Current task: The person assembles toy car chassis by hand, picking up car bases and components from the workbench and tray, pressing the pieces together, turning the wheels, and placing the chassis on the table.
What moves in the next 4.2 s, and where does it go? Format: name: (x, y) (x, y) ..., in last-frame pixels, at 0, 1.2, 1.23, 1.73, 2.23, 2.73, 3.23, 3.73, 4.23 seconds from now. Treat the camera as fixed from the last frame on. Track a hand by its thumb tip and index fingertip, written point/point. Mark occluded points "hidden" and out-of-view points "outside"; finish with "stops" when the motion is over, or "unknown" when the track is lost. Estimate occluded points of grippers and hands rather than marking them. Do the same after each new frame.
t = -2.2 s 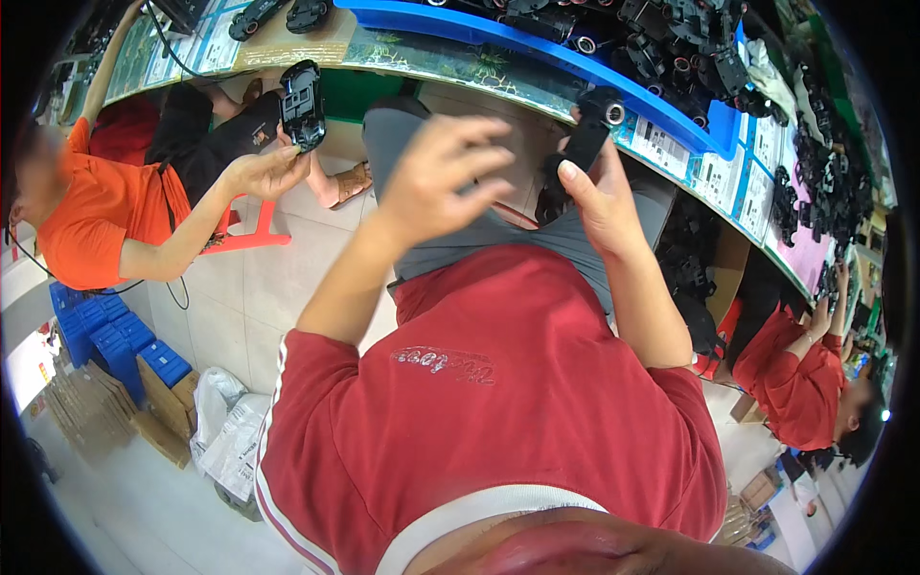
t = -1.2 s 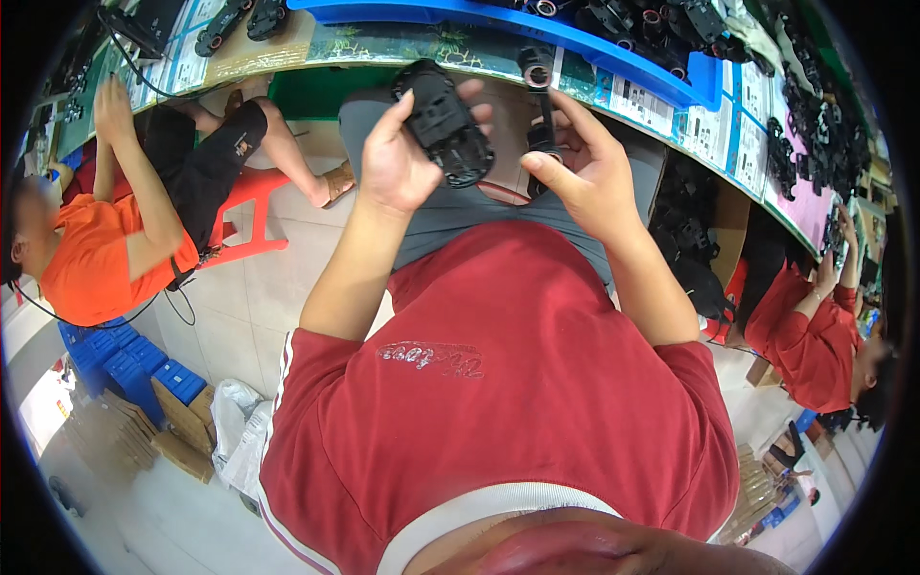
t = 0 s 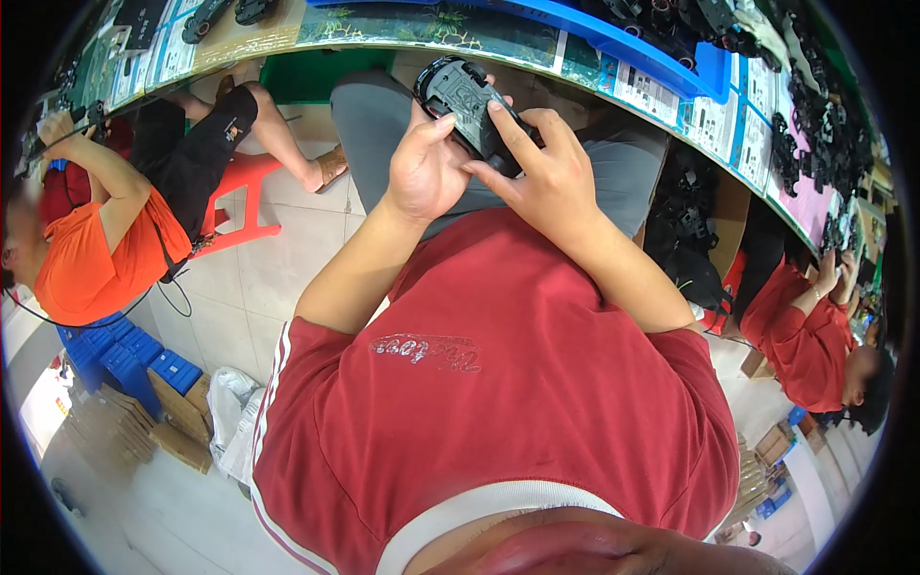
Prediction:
black toy car body shell: (448, 106) (464, 105) (464, 105) (475, 108) (514, 191) (489, 123) (478, 119) (475, 121) (469, 114)
black wheeled toy car chassis: (482, 115) (502, 110) (503, 109) (561, 86) (587, 69) (521, 104) (501, 118) (491, 117) (477, 111)
left hand: (443, 112)/(467, 65) (469, 113)/(478, 58) (469, 112)/(479, 58) (484, 142)/(451, 53) (489, 145)/(545, 137) (469, 105)/(488, 66) (468, 113)/(482, 67) (485, 121)/(477, 68) (459, 114)/(469, 64)
right hand: (485, 166)/(497, 109) (494, 172)/(517, 101) (495, 171)/(517, 102) (557, 132)/(564, 86) (562, 117)/(585, 62) (514, 164)/(548, 105) (496, 183)/(520, 128) (496, 193)/(519, 121) (512, 162)/(521, 118)

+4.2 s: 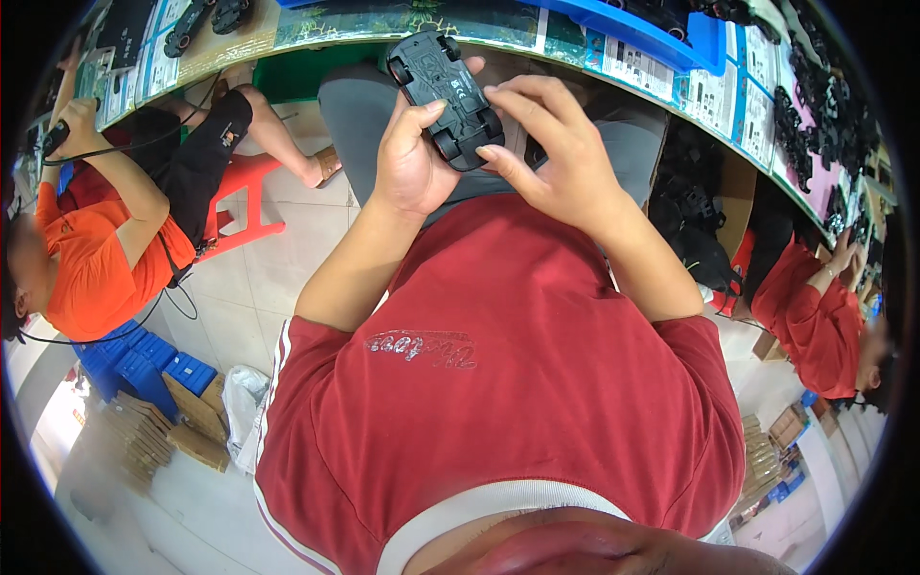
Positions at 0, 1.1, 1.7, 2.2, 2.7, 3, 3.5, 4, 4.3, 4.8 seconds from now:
black toy car body shell: (443, 103) (314, 95) (160, 32) outside hidden hidden hidden hidden hidden hidden
black wheeled toy car chassis: (446, 101) (306, 92) (158, 30) outside outside stops
left hand: (437, 103)/(445, 52) (307, 95)/(309, 73) (156, 34)/(150, 38) outside/(162, 14) (218, 37)/(220, 41) (434, 127)/(434, 122) (436, 119)/(437, 113) stops
right hand: (494, 149)/(499, 103) (546, 42)/(546, 36) (546, 48)/(547, 41) (550, 55)/(550, 47) (549, 55)/(549, 47) (542, 45)/(543, 38) (610, 4)/outside outside outside (717, 2)/outside

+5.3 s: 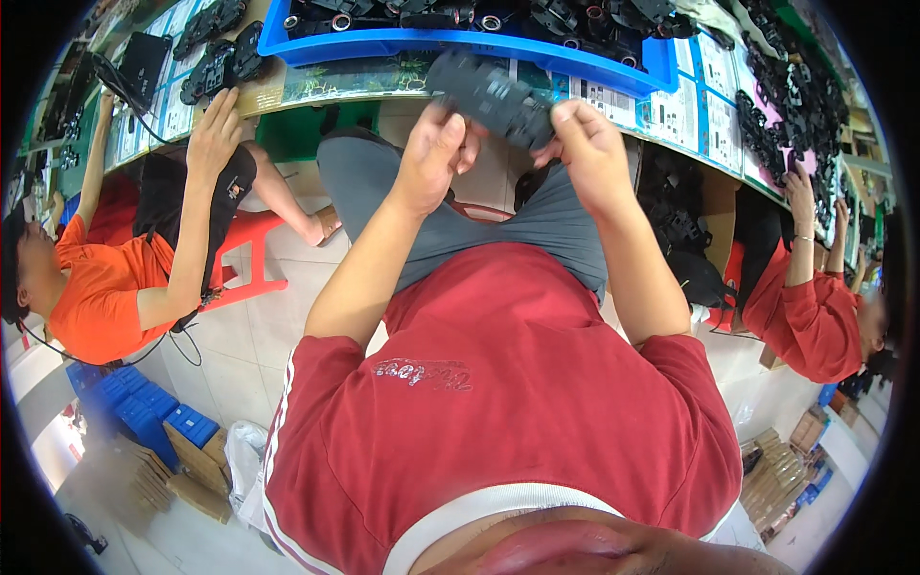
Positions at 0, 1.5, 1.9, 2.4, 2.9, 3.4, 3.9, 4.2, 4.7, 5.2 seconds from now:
black wheeled toy car chassis: (492, 99) (492, 113) (459, 110) (442, 128) (418, 142) (423, 146) stops
black toy car body shell: hidden (284, 161) (342, 157) (405, 133) (406, 151) (413, 153) stops
left hand: (465, 117)/(476, 105) (282, 186)/(266, 154) (330, 186)/(330, 123) (395, 148)/(385, 95) (407, 166)/(378, 117) (400, 164)/(397, 119) (406, 162)/(393, 120) stops
right hand: (560, 110)/(547, 120) (509, 154)/(515, 110) (485, 157)/(488, 105) (460, 188)/(474, 127) (442, 200)/(456, 143) (445, 207)/(462, 149) (445, 210)/(463, 153) (448, 208)/(466, 149) (450, 201)/(469, 142) (448, 205)/(461, 148)

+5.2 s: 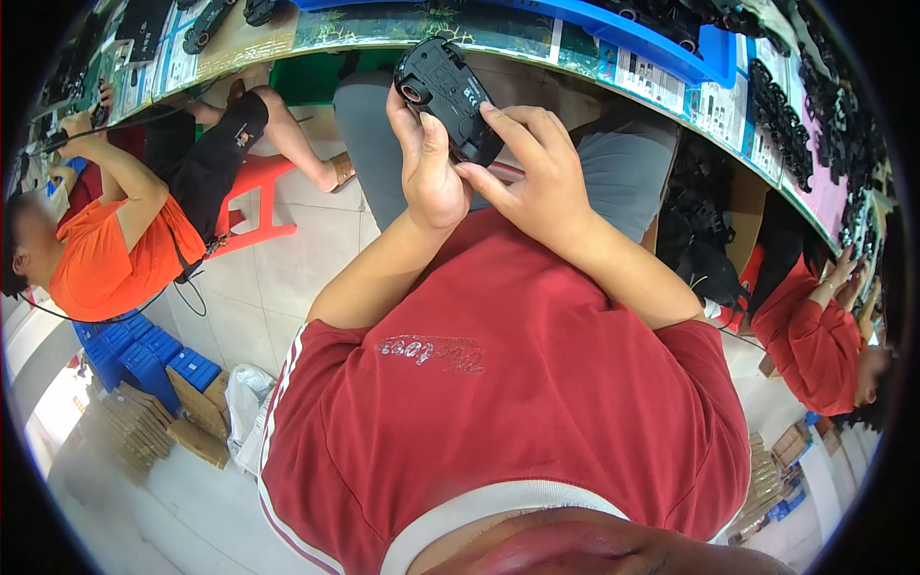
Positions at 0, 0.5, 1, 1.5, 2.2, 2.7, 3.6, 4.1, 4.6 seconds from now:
black wheeled toy car chassis: (453, 101) (434, 94) (352, 99) (218, 72) (213, 17) (199, 14) (188, 37) stops
black toy car body shell: (441, 106) (430, 98) (383, 104) (246, 78) (236, 19) (231, 16) hidden hidden hidden
black toy car body shell: hidden hidden hidden hidden hidden (149, 145) (149, 145) (210, 106) (325, 76)
left hand: (430, 114)/(417, 71) (432, 100)/(414, 63) (388, 97)/(378, 71) (264, 89)/(236, 79) (238, 28)/(224, 39) (294, 9)/(225, 11) (292, 117)/(268, 112) (213, 107)/(178, 87) (365, 96)/(331, 58)
right hand: (471, 170)/(492, 109) (490, 160)/(508, 108) (524, 85)/(538, 85) (557, 55)/(566, 59) (558, 58)/(568, 61) (558, 59)/(569, 63) (557, 59)/(567, 62) (555, 56)/(566, 60) (585, 33)/(592, 25)

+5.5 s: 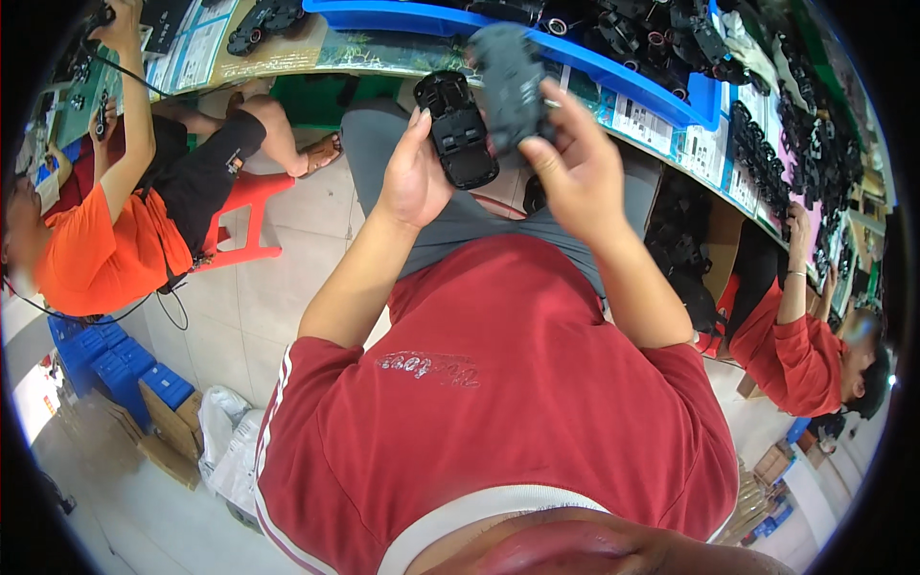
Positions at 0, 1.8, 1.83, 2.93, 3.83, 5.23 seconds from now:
black toy car body shell: (457, 129) (321, 128) (301, 128) hidden hidden hidden
black wheeled toy car chassis: (510, 89) (322, 124) (301, 125) hidden hidden hidden
left hand: (426, 112)/(459, 91) (323, 126)/(322, 108) (298, 125)/(301, 110) (250, 93)/(247, 94) (361, 140)/(344, 138) (361, 134)/(343, 132)
right hand: (530, 136)/(543, 85) (550, 102)/(563, 110) (552, 99)/(566, 107) (562, 114)/(575, 121) (743, 84)/(776, 78) (719, 94)/(720, 66)

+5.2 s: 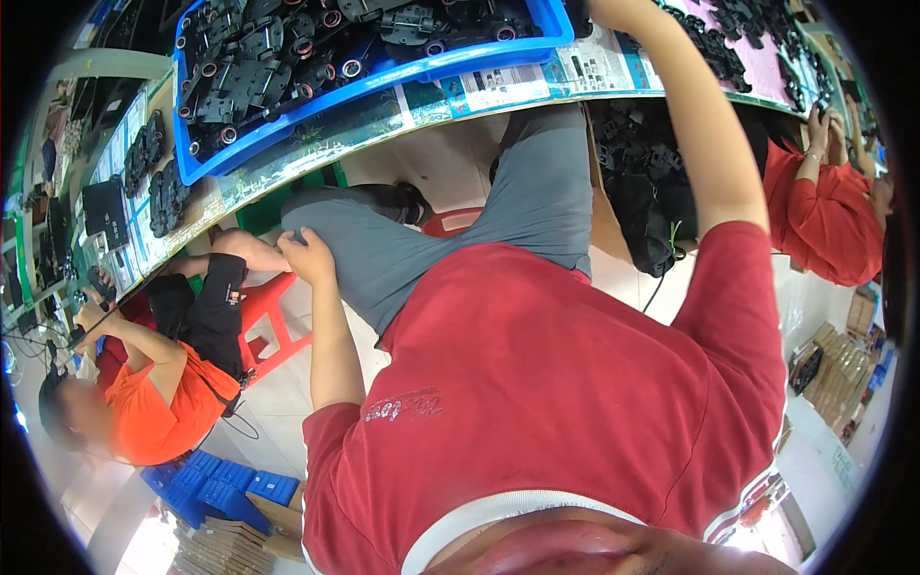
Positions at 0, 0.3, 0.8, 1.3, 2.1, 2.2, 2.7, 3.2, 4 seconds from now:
assembled black toy car: (578, 14) (562, 3) (630, 18) (616, 13) (609, 27) (609, 25) (574, 109) (417, 175) (162, 264)
left hand: (304, 231)/(291, 235) (302, 239)/(290, 244) (306, 222)/(293, 227) (304, 239)/(292, 244) (306, 231)/(294, 235) (305, 232)/(293, 236) (486, 185)/(488, 161) (423, 197)/(426, 154) (159, 266)/(163, 258)
right hand: outside outside (626, 5)/(652, 13) (606, 23)/(634, 12) (602, 42)/(637, 25) (601, 41)/(636, 24) (580, 129)/(597, 108) (449, 209)/(447, 153) (481, 19)/outside

